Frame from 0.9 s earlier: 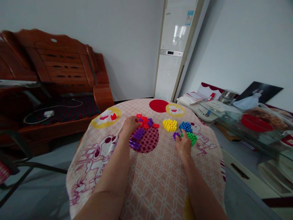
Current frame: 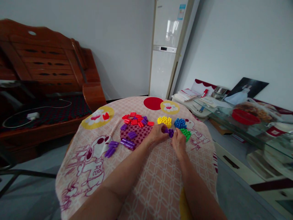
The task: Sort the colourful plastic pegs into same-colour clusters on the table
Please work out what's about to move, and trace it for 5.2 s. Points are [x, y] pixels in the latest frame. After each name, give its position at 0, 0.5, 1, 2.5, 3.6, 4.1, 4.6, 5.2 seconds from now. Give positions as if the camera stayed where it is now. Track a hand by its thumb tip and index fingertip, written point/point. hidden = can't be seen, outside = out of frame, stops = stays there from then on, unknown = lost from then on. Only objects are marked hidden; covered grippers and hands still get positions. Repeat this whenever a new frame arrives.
purple peg bunch: hidden hidden hidden hidden [134, 130] [162, 131] [162, 135] [165, 131]
left hand: [167, 134]/[167, 130] [166, 131]/[165, 126] [140, 115]/[136, 114] unknown

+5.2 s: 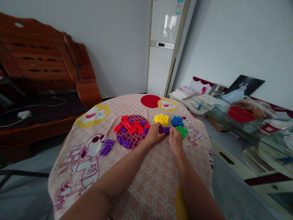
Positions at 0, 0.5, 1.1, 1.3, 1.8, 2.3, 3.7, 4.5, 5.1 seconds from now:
loose purple pegs: [107, 147] [107, 147] [107, 149] [121, 141] [138, 140] hidden hidden hidden hidden
left hand: [164, 134]/[163, 130] [154, 129]/[155, 126] [108, 155]/[112, 139] [120, 147]/[125, 137] [138, 129]/[139, 130] [147, 142]/[149, 139] [144, 124]/[145, 122] [142, 125]/[145, 124] [163, 133]/[165, 131]

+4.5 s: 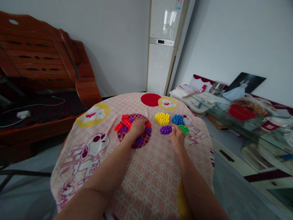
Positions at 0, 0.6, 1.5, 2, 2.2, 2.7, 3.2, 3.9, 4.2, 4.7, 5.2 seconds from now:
purple peg bunch: hidden hidden hidden [149, 127] [157, 129] [161, 131] [163, 131] [162, 133] hidden hidden hidden
left hand: [143, 124]/[146, 123] [164, 131]/[166, 129] [151, 122]/[154, 119] [149, 130]/[150, 127] [157, 129]/[157, 127] [161, 130]/[160, 131] [160, 131]/[161, 133] [156, 128]/[158, 128] [135, 120]/[135, 118] [134, 122]/[133, 123] [150, 124]/[150, 124]
right hand: [174, 127]/[171, 124] [170, 129]/[166, 128] [170, 131]/[169, 133] [174, 128]/[172, 128] [172, 129]/[170, 128] [161, 134]/[160, 134] [164, 133]/[163, 136] [165, 132]/[165, 135] [168, 130]/[167, 133] [169, 129]/[168, 133] [173, 128]/[171, 130]

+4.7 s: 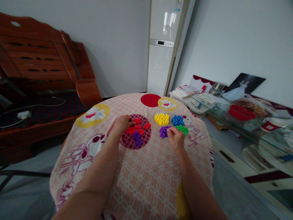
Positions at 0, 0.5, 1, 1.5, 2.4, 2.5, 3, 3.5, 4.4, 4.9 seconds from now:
purple peg bunch: hidden [151, 124] [159, 131] [160, 133] hidden hidden hidden hidden hidden hidden
left hand: [134, 123]/[133, 123] [150, 125]/[149, 124] [159, 135]/[157, 133] [139, 132]/[137, 130] [167, 136]/[170, 136] [167, 136]/[170, 136] [142, 133]/[140, 131] [144, 131]/[147, 129] [158, 131]/[162, 130] [143, 145]/[144, 141]
right hand: [169, 130]/[168, 134] [172, 128]/[171, 130] [171, 128]/[170, 131] [172, 128]/[171, 131] [174, 127]/[172, 129] stops

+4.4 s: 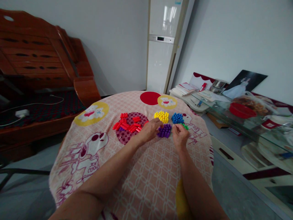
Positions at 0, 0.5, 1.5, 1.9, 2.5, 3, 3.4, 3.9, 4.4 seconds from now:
purple peg bunch: [137, 143] [137, 143] [175, 125] [171, 128] [169, 130] hidden hidden hidden hidden
purple peg bunch: [121, 130] [121, 130] [121, 130] [121, 130] [121, 130] [121, 130] [121, 130] [120, 120] [156, 124]
left hand: [157, 129]/[162, 128] [143, 143]/[144, 139] [161, 124]/[160, 124] [155, 120]/[154, 121] [123, 123]/[123, 124] [121, 123]/[126, 123] [121, 127]/[124, 126] [120, 121]/[120, 120] [157, 125]/[157, 124]
right hand: [174, 125]/[173, 127] [175, 125]/[173, 127] [178, 125]/[179, 123] [173, 130]/[172, 129] [172, 133]/[171, 129] [178, 128]/[175, 127] stops

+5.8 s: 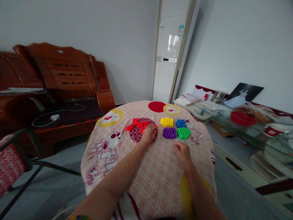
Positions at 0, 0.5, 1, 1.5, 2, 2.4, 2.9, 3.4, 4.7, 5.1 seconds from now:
red peg bunch: [140, 125] [142, 124] [169, 142] [172, 144] [176, 143] stops
red peg bunch: hidden hidden [136, 123] [136, 123] [138, 124] [138, 123] [139, 123] [141, 124] [171, 142] [173, 141]
left hand: [155, 131]/[157, 130] [141, 126]/[142, 123] [168, 142]/[170, 141] [170, 141]/[173, 137] [140, 125]/[141, 122] [139, 126]/[140, 123] [137, 126]/[138, 120] [142, 126]/[142, 124] [171, 146]/[174, 142] [172, 145]/[176, 142]

